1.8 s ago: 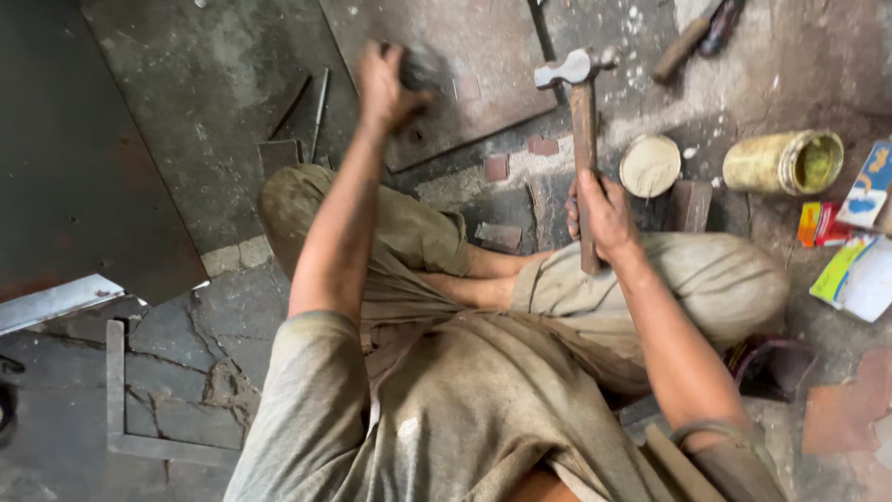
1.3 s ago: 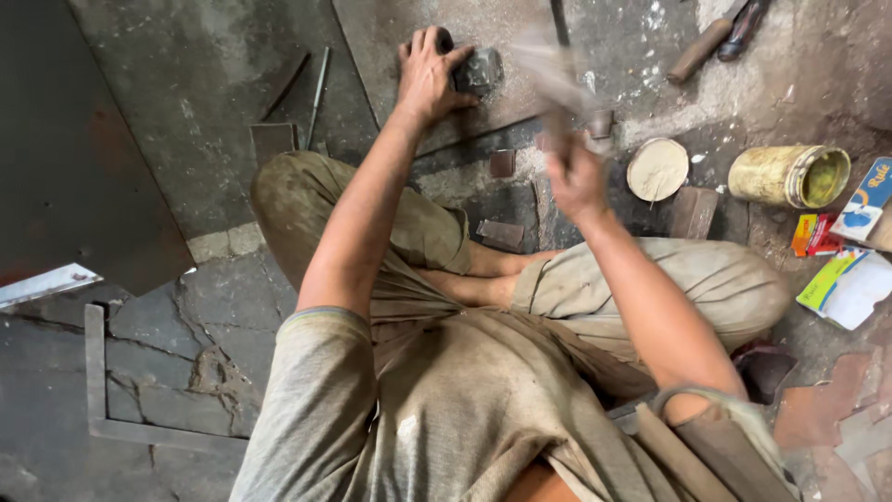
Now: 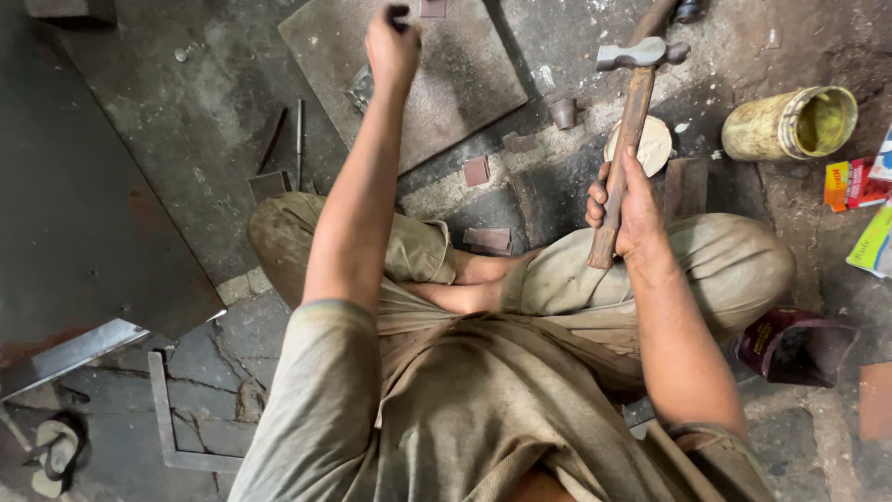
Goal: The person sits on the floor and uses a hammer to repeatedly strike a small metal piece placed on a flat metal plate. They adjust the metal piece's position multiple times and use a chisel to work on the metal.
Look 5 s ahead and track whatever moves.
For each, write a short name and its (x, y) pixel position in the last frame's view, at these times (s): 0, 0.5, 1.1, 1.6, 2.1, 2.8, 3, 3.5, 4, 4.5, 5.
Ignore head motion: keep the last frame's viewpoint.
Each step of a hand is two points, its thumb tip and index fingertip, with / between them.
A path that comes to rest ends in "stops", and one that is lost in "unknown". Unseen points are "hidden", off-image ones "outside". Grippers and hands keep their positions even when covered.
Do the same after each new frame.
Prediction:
ball-peen hammer with wooden handle: (631, 128) (617, 133) (614, 129) (586, 119) (505, 80) (446, 56) (481, 62) (488, 54) (450, 93) (459, 91) (560, 96)
dark steel block: (360, 91) (360, 91) (360, 91) (360, 79) (420, 69) (407, 65) (409, 66) (413, 71) (416, 80) (421, 75) (356, 73)
small square metal piece: (475, 170) (474, 166) (433, 84) outside stops
left hand: (420, 30)/(414, 13) (468, 177)/(466, 159) (431, 93)/(431, 95) (384, 101)/(347, 62) (450, 98)/(415, 54) (443, 94)/(402, 56) (442, 93)/(402, 57) (443, 108)/(407, 64) (445, 110)/(401, 64) (441, 110)/(404, 56) (387, 84)/(341, 61)
right hand: (634, 150)/(606, 173) (621, 147)/(598, 170) (613, 147)/(595, 170) (581, 147)/(576, 166) (511, 138)/(515, 144) (482, 127)/(492, 118) (459, 117)/(468, 114) (464, 122)/(477, 119) (460, 125)/(481, 119) (463, 125)/(481, 119) (564, 139)/(557, 159)

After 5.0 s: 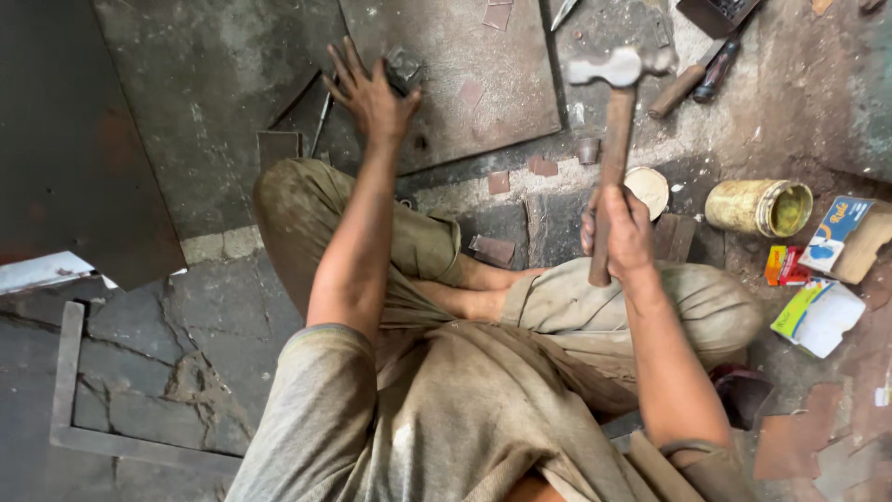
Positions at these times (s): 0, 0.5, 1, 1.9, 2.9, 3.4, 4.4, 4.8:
ball-peen hammer with wooden handle: (615, 146) (615, 174) (601, 170) (566, 116) (649, 188) (645, 195) (643, 175) (622, 171)
dark steel block: (400, 70) (401, 79) (406, 79) (484, 93) (430, 90) (430, 90) (430, 81) (430, 78)
small square metal piece: hidden hidden hidden hidden hidden (539, 193) (514, 92) (514, 92)
left hand: (425, 88)/(384, 52) (478, 100)/(469, 86) (420, 101)/(379, 58) (480, 128)/(474, 76) (493, 81)/(482, 73) (494, 184)/(496, 164) (443, 111)/(418, 76) (437, 109)/(408, 53)
right hand: (612, 185)/(595, 201) (619, 197)/(594, 215) (606, 202)/(589, 219) (567, 169)/(563, 181) (656, 207)/(629, 223) (656, 209)/(630, 223) (641, 198)/(625, 214) (613, 198)/(607, 212)

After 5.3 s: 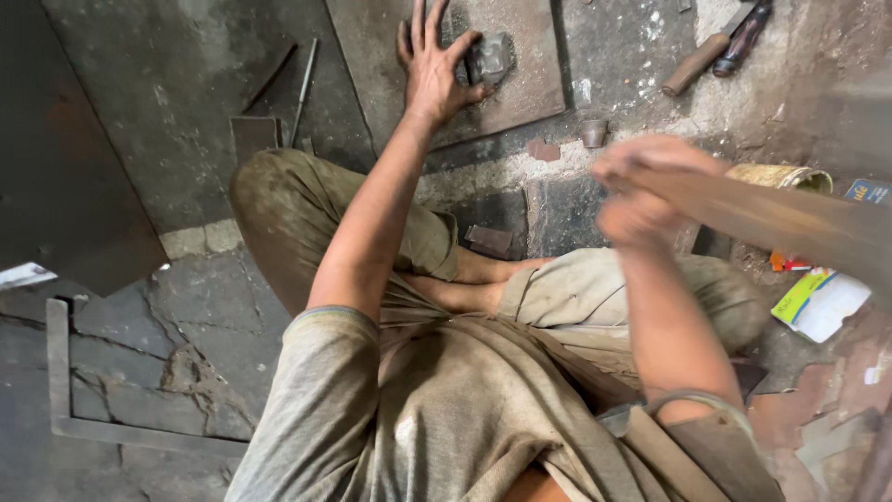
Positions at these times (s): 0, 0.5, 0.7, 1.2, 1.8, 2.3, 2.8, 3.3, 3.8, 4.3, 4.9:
ball-peen hammer with wooden handle: (780, 220) (636, 107) (566, 69) (567, 77) (590, 72) (571, 104) (525, 247) stops
dark steel block: (489, 59) (485, 56) (484, 57) (485, 58) (484, 65) (491, 65) (387, 30) stops
thin steel punch rod: (302, 92) (302, 92) (302, 92) (302, 92) (302, 92) (302, 92) (336, 50) (323, 26) (402, 61) (365, 33) (449, 50)
small hollow metal cylinder die: (594, 132) (594, 132) (594, 132) (594, 132) (594, 132) (594, 132) (594, 132) (596, 122) (483, 103) stops
small square metal piece: (514, 78) (514, 78) (514, 78) (514, 78) (514, 78) (514, 78) (514, 78) (514, 78) (522, 65) (509, 87) (490, 96)
left hand: (481, 96)/(477, 36) (484, 92)/(476, 32) (480, 93)/(474, 34) (476, 98)/(468, 38) (479, 106)/(470, 38) (487, 97)/(480, 38) (336, 61)/(324, 52) (335, 38)/(306, 21) (414, 78)/(393, 38) (377, 37)/(378, 22) (450, 45)/(436, 26)
right hand: (618, 175)/(618, 153) (579, 142)/(585, 139) (566, 125)/(569, 130) (569, 124)/(567, 136) (579, 148)/(573, 146) (569, 156)/(564, 172) (546, 218)/(560, 217) (586, 130)/(601, 105) (500, 83)/(512, 59) (519, 74)/(518, 68) (499, 87)/(499, 81)

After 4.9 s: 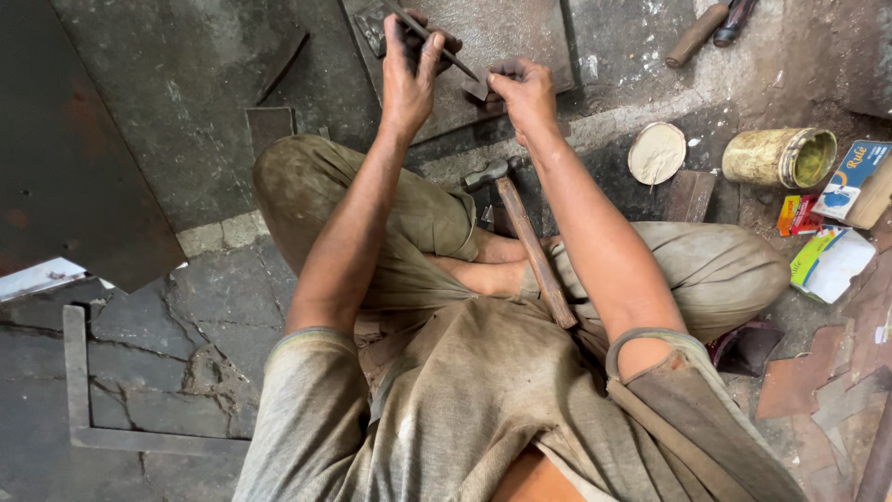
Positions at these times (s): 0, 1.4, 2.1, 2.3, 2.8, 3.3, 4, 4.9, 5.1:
ball-peen hammer with wooden handle: (527, 234) hidden (641, 113) (728, 121) (583, 101) (560, 82) (536, 220) stops
thin steel punch rod: (432, 42) (483, 72) (472, 96) (472, 98) (483, 87) (526, 25) (376, 96) (341, 32) (377, 42)
small square metal piece: (478, 86) hidden (471, 106) (471, 106) (471, 106) (512, 56) (504, 61) stops
left hand: (438, 40)/(423, 22) (496, 62)/(489, 50) (492, 75)/(485, 61) (493, 76)/(485, 61) (493, 69)/(485, 58) (530, 28)/(507, 20) (365, 52)/(374, 60) (382, 40)/(368, 23) (408, 45)/(393, 30)
right hand: (491, 80)/(491, 75) (663, 164)/(674, 155) (642, 147)/(647, 150) (640, 141)/(642, 111) (586, 146)/(601, 151) (558, 122)/(576, 130) (537, 133)/(552, 124) (498, 83)/(504, 78) (480, 82)/(485, 78)

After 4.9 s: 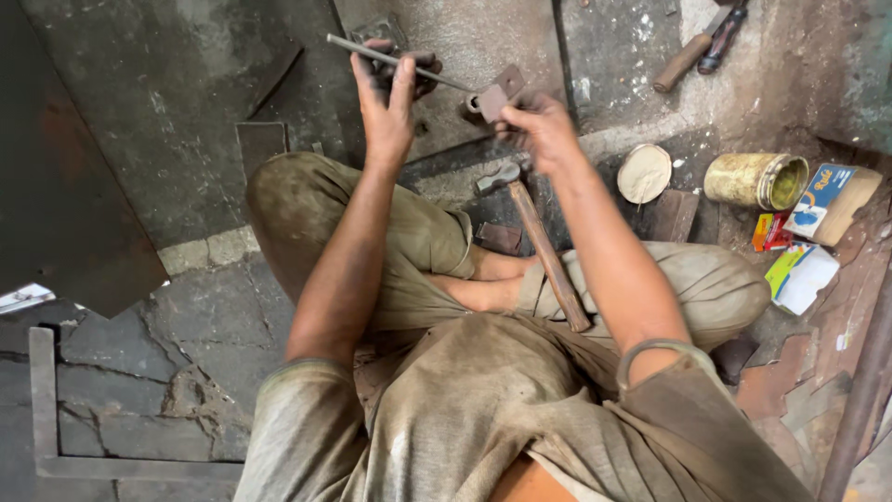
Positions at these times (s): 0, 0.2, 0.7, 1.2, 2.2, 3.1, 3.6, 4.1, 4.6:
ball-peen hammer with wooden handle: (538, 237) (538, 237) (538, 237) (538, 237) (614, 173) (837, 234) (643, 172) (815, 225) (770, 186)
thin steel punch rod: (399, 63) (416, 66) (424, 71) (485, 57) hidden (487, 81) stops
small square metal piece: (492, 102) (475, 102) (471, 103) (473, 111) stops
left hand: (405, 63)/(388, 45) (429, 68)/(412, 52) (433, 71)/(418, 56) (489, 78)/(494, 54) unknown
right hand: (506, 104)/(511, 100) (489, 103)/(493, 100) (485, 102)/(490, 100) (544, 188)/(561, 176) (616, 221)/(611, 218) (817, 265)/(789, 218) (641, 215)/(631, 216) (718, 232)/(706, 206) (682, 209)/(677, 193)

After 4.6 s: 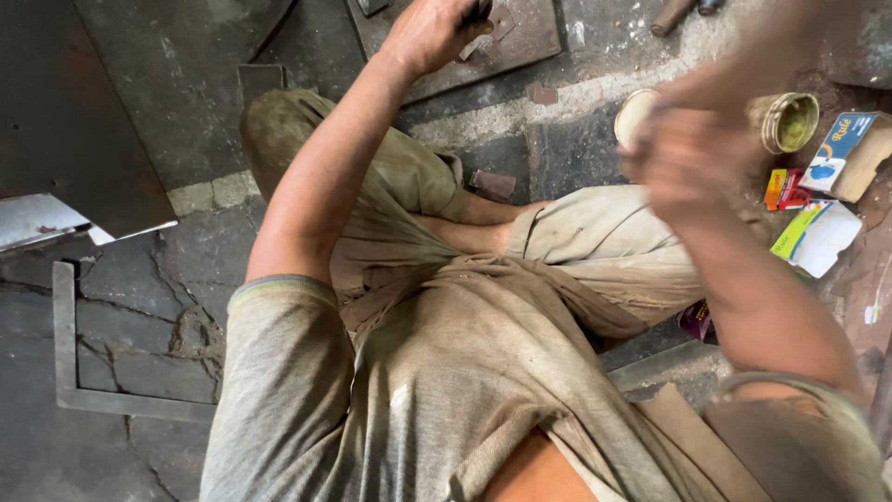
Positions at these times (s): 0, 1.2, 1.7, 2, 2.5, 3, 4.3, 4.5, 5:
ball-peen hammer with wooden handle: (753, 70) (575, 47) (487, 31) (529, 152) (518, 190) stops
thin steel punch rod: (478, 11) outside outside outside outside (392, 4) outside outside outside
small square metal piece: (468, 49) (459, 1) outside (436, 9) (490, 25) (504, 26) stops
left hand: (488, 31)/(476, 16) outside outside outside (483, 13)/(476, 5) (411, 20)/(412, 22) outside outside outside
right hand: (658, 107)/(657, 95) (574, 94)/(578, 108) (496, 69)/(512, 85) (535, 167)/(534, 190) (514, 197)/(522, 199) outside (476, 42)/(478, 42) (476, 44)/(479, 44) (493, 74)/(509, 61)

